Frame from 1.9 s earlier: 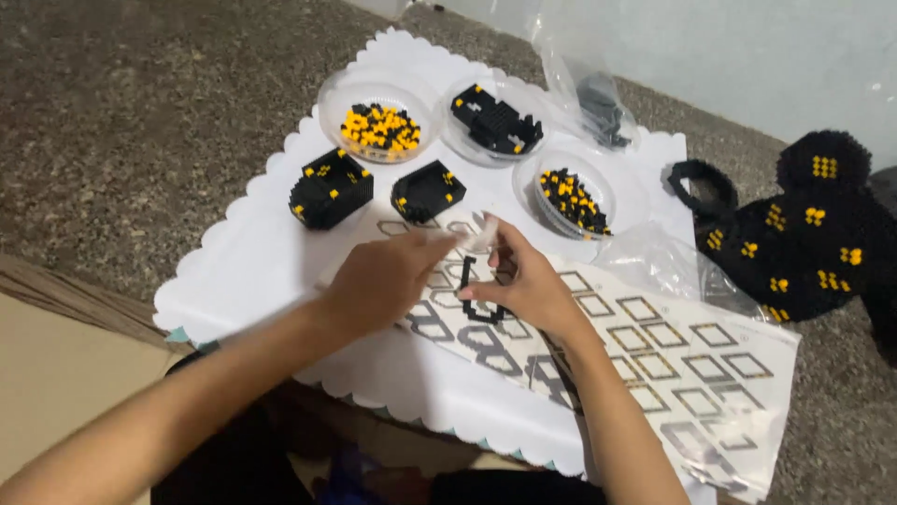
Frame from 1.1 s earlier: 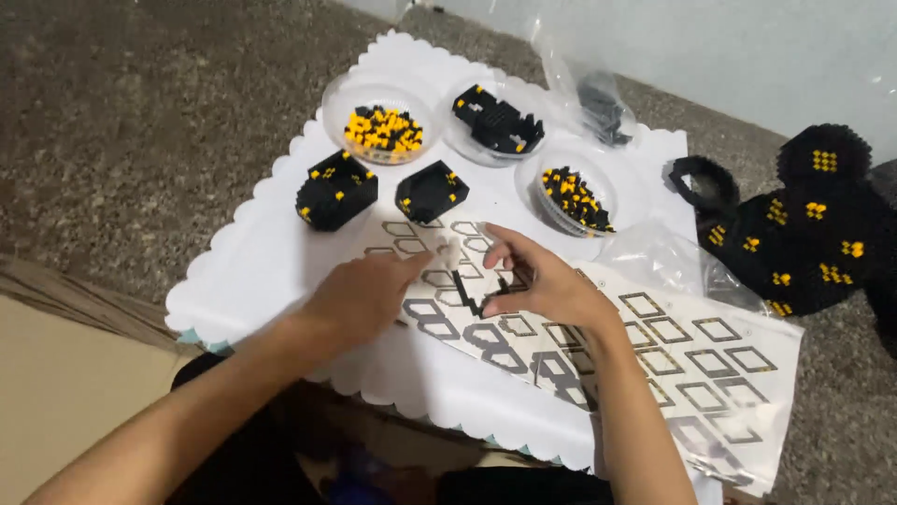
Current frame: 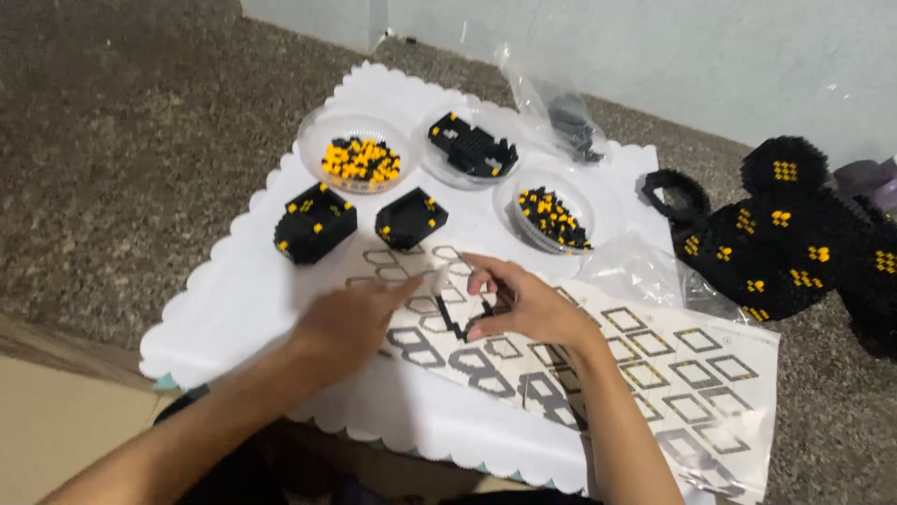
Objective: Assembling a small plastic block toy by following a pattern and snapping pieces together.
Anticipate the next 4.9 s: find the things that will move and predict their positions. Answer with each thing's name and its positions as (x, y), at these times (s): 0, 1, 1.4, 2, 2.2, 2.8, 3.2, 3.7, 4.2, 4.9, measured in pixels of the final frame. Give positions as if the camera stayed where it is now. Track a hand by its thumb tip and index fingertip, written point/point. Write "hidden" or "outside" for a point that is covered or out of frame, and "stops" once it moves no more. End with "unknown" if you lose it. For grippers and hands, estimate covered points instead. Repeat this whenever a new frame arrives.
U-shaped black block frame: (460, 320) (458, 314) (458, 314) (458, 313) (457, 314) (459, 316) (458, 312) (457, 309) (463, 301) (480, 215)
small white toy hammer: (419, 286) (418, 284) (432, 314) (421, 256) (428, 267) (432, 314) (418, 286) (380, 264) hidden hidden
left hand: (384, 307)/(420, 278) (391, 313)/(424, 275) (395, 338)/(432, 301) (388, 287)/(422, 247) (397, 293)/(430, 250) (392, 326)/(439, 299) (389, 315)/(428, 274) (356, 286)/(385, 264) (456, 272)/(453, 266) (454, 179)/(453, 171)
right hand: (466, 340)/(463, 262) (461, 339)/(460, 268) (463, 341)/(462, 267) (462, 338)/(461, 268) (463, 339)/(462, 269) (463, 339)/(460, 271) (464, 339)/(461, 271) (466, 335)/(462, 270) (464, 326)/(462, 258) (507, 239)/(498, 240)

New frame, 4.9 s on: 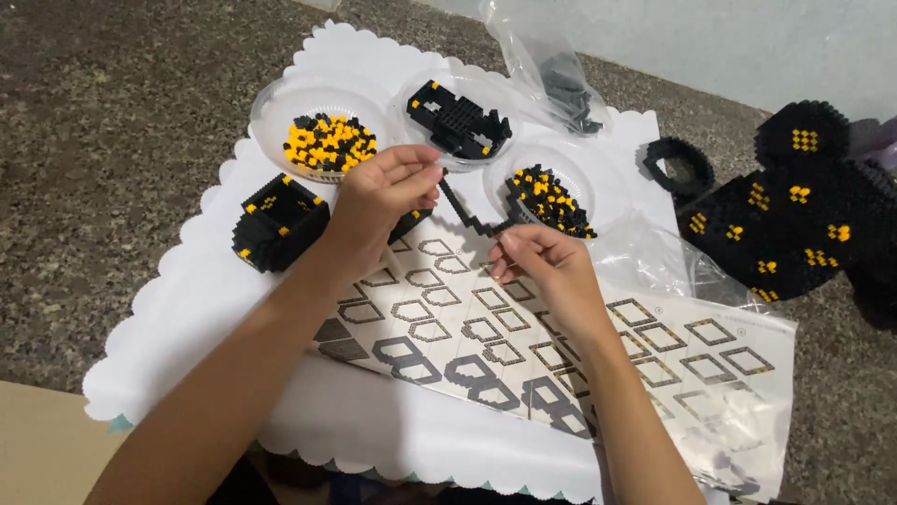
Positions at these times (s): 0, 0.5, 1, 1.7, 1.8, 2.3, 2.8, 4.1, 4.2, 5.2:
U-shaped black block frame: (472, 212) (476, 228) (485, 218) (470, 214) (468, 213) (472, 213) (474, 221) (483, 272) (482, 273) (476, 262)
left hand: (440, 172)/(438, 160) (448, 178)/(452, 167) (462, 200)/(468, 199) (450, 182)/(461, 191) (448, 182)/(462, 192) (452, 184)/(464, 195) (457, 192)/(466, 202) (472, 252)/(492, 219) (472, 254)/(491, 221) (456, 249)/(477, 216)
right hand: (504, 239)/(493, 239) (510, 237)/(501, 241) (507, 238)/(501, 247) (590, 227)/(590, 211) (585, 234)/(582, 214) (570, 245)/(560, 222) (583, 223)/(564, 208) (520, 240)/(528, 211) (519, 244)/(528, 213) (516, 250)/(521, 220)

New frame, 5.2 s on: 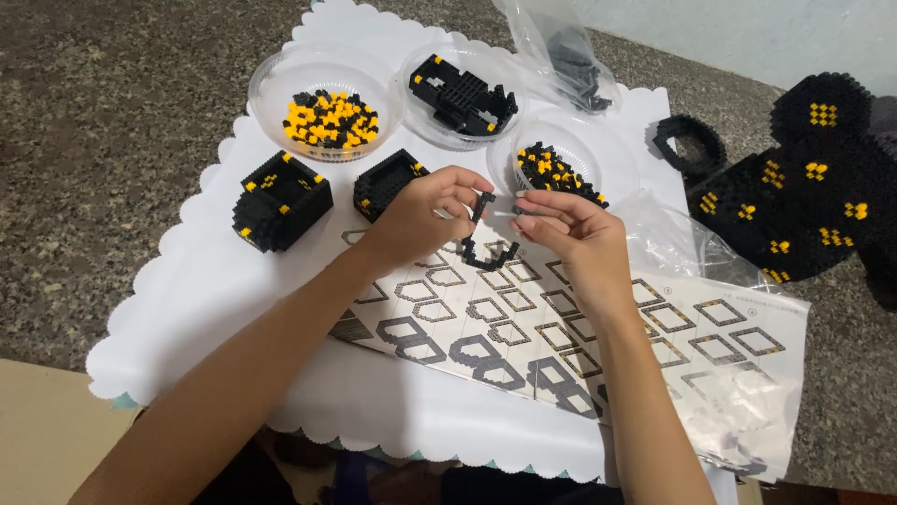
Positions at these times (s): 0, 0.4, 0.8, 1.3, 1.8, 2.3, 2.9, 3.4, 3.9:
U-shaped black block frame: (481, 240) (480, 243) (479, 245) (477, 247) (477, 250) (478, 263) (475, 258) (480, 254) (484, 254)
left hand: (460, 226)/(481, 192) (462, 229)/(484, 195) (466, 230)/(487, 197) (474, 219)/(486, 198) (473, 216)/(486, 200) (487, 213)/(494, 209) stops

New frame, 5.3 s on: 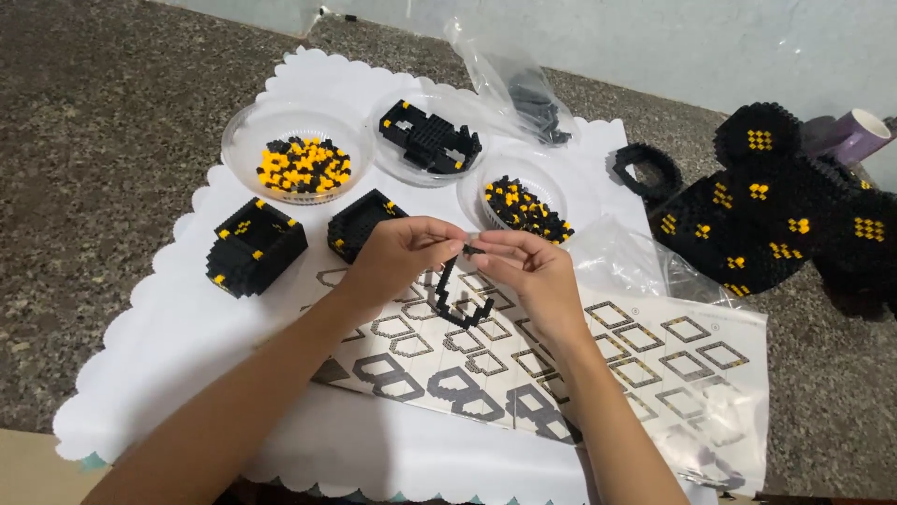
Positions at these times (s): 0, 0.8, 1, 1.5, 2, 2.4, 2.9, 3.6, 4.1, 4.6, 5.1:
U-shaped black block frame: (454, 289) (457, 288) (457, 288) (460, 291) (461, 285) (460, 287) (457, 290) (454, 292) (452, 294) (454, 344) (464, 355)
small white toy hammer: (306, 319) (306, 319) (306, 319) (306, 319) (306, 319) (306, 319) (306, 319) (306, 319) (306, 319) (336, 300) (411, 317)
left hand: (456, 246)/(459, 240) (461, 250)/(463, 242) (460, 249)/(463, 242) (461, 249)/(464, 243) (460, 244)/(464, 237) (462, 245)/(466, 236) (462, 243)/(466, 235) (459, 245)/(465, 239) (458, 247)/(466, 240) (354, 303)/(353, 277) (391, 336)/(413, 314)
right hand: (476, 264)/(481, 235) (478, 262)/(485, 234) (478, 264)/(484, 236) (481, 263)/(484, 235) (478, 261)/(486, 233) (479, 262)/(487, 232) (479, 265)/(485, 236) (477, 262)/(483, 236) (475, 267)/(483, 234) (457, 320)/(441, 284) (472, 333)/(460, 294)

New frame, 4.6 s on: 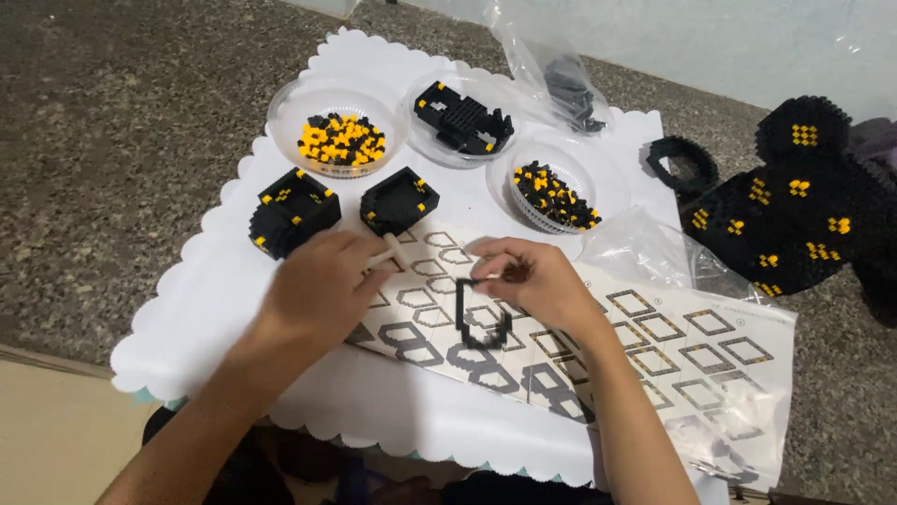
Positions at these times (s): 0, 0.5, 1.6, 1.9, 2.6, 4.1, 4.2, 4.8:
small white toy hammer: (367, 262) (437, 285) (466, 266) (454, 310) (443, 311) (461, 264) (455, 255) (465, 262)
left hand: (384, 267)/(384, 243) (416, 302)/(437, 284) (423, 302)/(450, 266) (406, 342)/(453, 302) (401, 355)/(433, 307) (442, 282)/(454, 275) (449, 267)/(460, 260) (449, 280)/(472, 256)
right hand: (480, 291)/(466, 256) (494, 306)/(484, 269) (496, 294)/(489, 256) (495, 279)/(489, 250) (494, 277)/(489, 248) (488, 287)/(489, 253) (489, 291)/(487, 253) (491, 295)/(490, 272)

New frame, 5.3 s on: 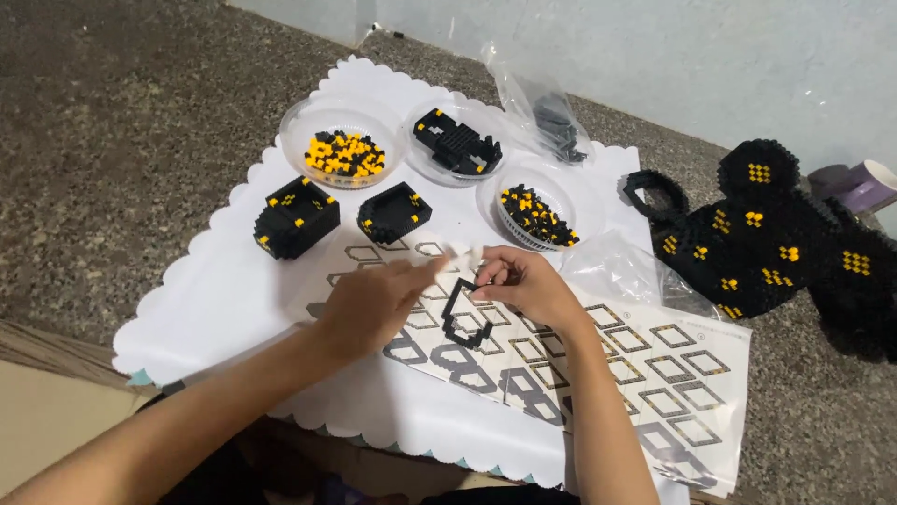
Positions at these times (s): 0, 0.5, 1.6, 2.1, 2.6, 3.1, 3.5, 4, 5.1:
U-shaped black block frame: (460, 314) (461, 316) (475, 260) (472, 267) (470, 252) (472, 254) (477, 244) stops
small white toy hammer: (443, 267) (456, 270) (343, 256) stops
left hand: (426, 288)/(448, 261) (432, 291)/(456, 264) (485, 228)/(488, 216) (477, 222)/(482, 220) (475, 211)/(476, 207) (474, 209)/(477, 205) (472, 208)/(472, 200) stops
right hand: (473, 300)/(470, 264) (474, 298)/(471, 273) (499, 241)/(511, 219) (499, 240)/(500, 222) (547, 216)/(541, 202) (577, 207)/(575, 201) (538, 215)/(535, 209) (530, 218)/(526, 208) (485, 257)/(493, 228)

